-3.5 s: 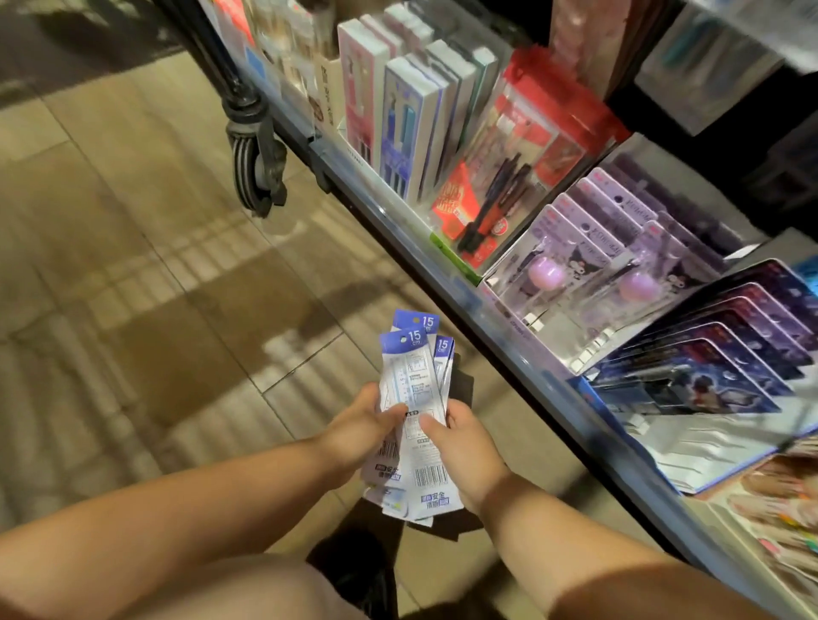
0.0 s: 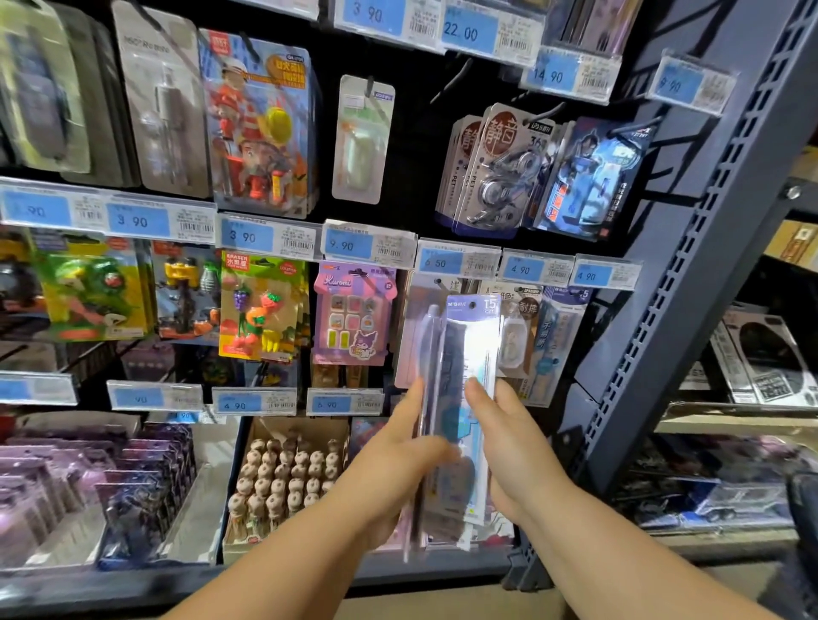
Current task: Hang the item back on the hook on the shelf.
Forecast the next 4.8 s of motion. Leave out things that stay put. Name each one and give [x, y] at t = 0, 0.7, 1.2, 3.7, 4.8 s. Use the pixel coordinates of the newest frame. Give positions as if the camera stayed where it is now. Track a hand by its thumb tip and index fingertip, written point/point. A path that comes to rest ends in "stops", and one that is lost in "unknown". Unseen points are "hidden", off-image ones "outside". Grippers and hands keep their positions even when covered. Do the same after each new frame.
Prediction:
blue packaged 15 cm ruler: [465, 409] [451, 413] [442, 408] [556, 356] [554, 332]
blue packaged 15 cm ruler: hidden [419, 428] [416, 425] [439, 409] [505, 398]
left hand: [472, 449]/[453, 375] [441, 408]/[456, 390] [433, 411]/[458, 398] [411, 375]/[446, 386] [414, 387]/[438, 394]
right hand: [464, 377]/[454, 363] [455, 383]/[469, 372] [439, 380]/[456, 405] [559, 364]/[573, 361] [505, 360]/[494, 355]

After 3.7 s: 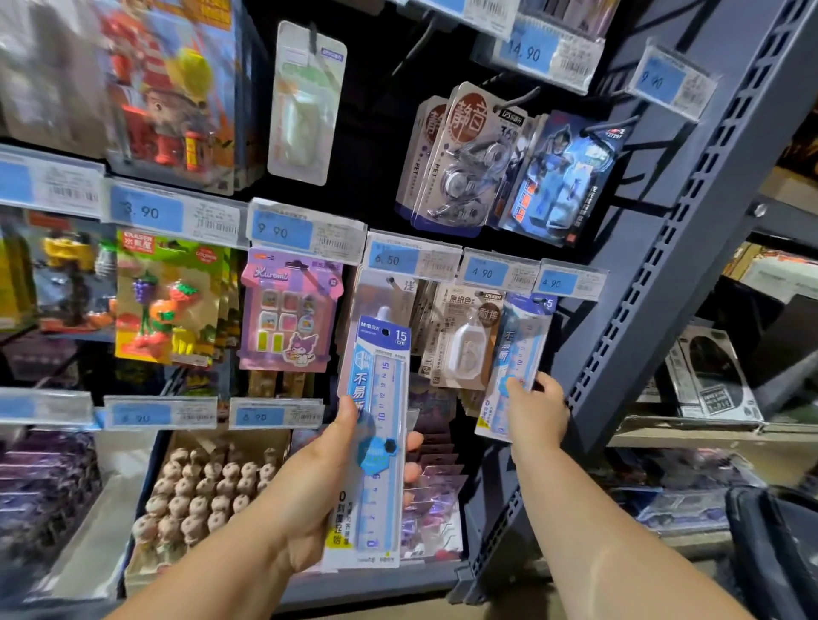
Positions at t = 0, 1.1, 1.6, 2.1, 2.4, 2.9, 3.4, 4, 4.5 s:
blue packaged 15 cm ruler: [514, 367] [514, 345] hidden hidden hidden hidden hidden hidden hidden
blue packaged 15 cm ruler: [374, 441] [455, 424] [538, 396] [534, 379] [519, 373] [519, 356] [519, 356] [519, 356] hidden
blue packaged 15 cm ruler: hidden [365, 446] [367, 449] [366, 448] [366, 448] [373, 450] [378, 450] [449, 400] [539, 387]
left hand: [349, 391]/[393, 401] [353, 405]/[383, 411] [355, 392]/[389, 418] [347, 401]/[384, 397] [336, 400]/[387, 412] [345, 402]/[395, 415] [356, 405]/[400, 420] [372, 421]/[396, 431] [396, 448]/[398, 422]
right hand: [516, 376]/[531, 372] [459, 373]/[448, 368] [550, 366]/[542, 349] [552, 354]/[557, 359] [539, 352]/[537, 371] [428, 376]/[431, 388] [382, 429]/[409, 435] [459, 374]/[447, 377] [559, 367]/[550, 366]

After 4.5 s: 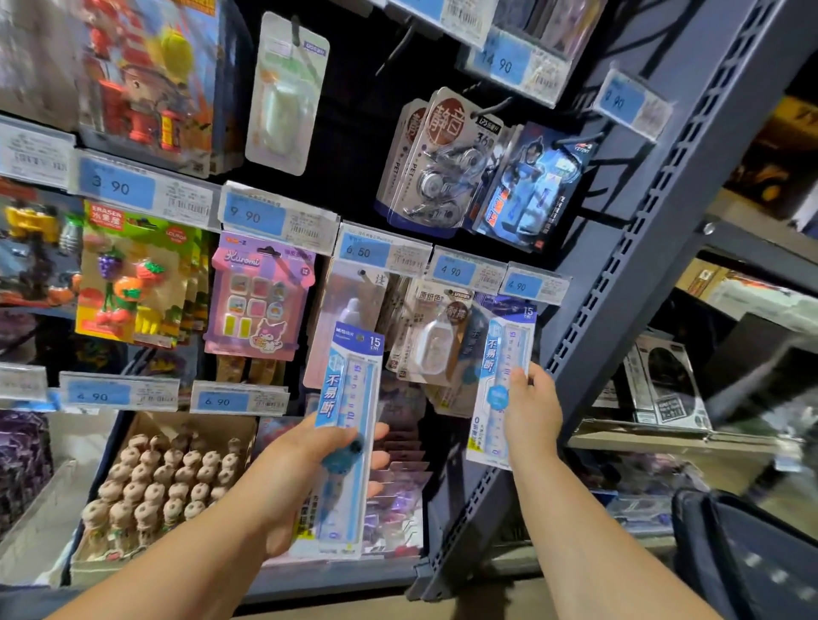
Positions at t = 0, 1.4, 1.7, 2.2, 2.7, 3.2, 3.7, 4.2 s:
blue packaged 15 cm ruler: [501, 384] [474, 358] [491, 340] [491, 340] hidden hidden hidden hidden
blue packaged 15 cm ruler: [343, 441] [332, 444] [353, 450] [441, 414] [501, 386] [491, 372] [486, 362] [508, 326]
left hand: [357, 434]/[361, 410] [356, 441]/[359, 418] [371, 445]/[381, 441] [417, 435]/[431, 432] [484, 407]/[488, 399] [476, 391]/[469, 386] [447, 405]/[447, 403] [361, 328]/[367, 324]
right hand: [521, 365]/[513, 365] [478, 371]/[470, 389] [413, 379]/[404, 388] [453, 396]/[441, 395] [511, 376]/[518, 354] [506, 363]/[509, 354] [495, 368]/[502, 374] [477, 316]/[470, 319]

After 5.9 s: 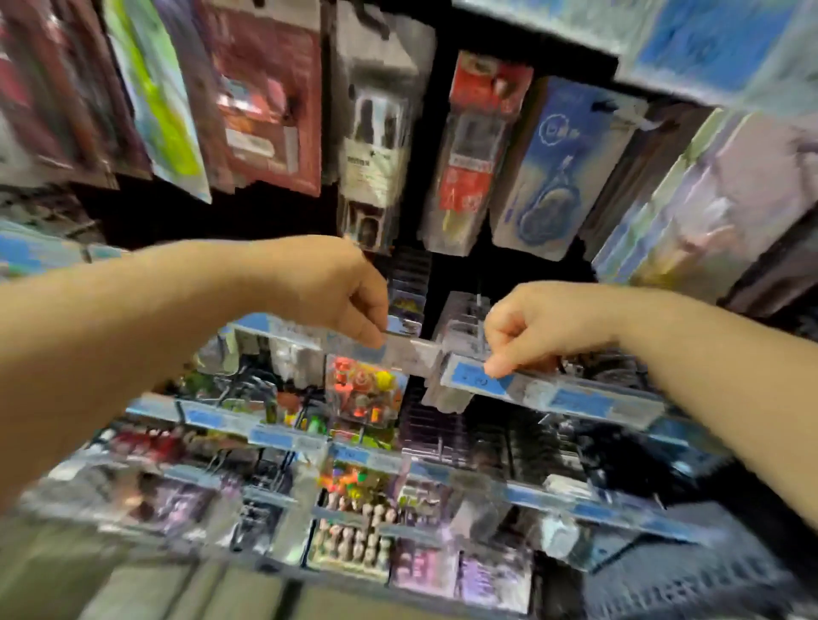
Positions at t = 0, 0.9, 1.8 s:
left hand: [371, 347]/[365, 339] outside unknown
right hand: [482, 379]/[516, 366] outside unknown

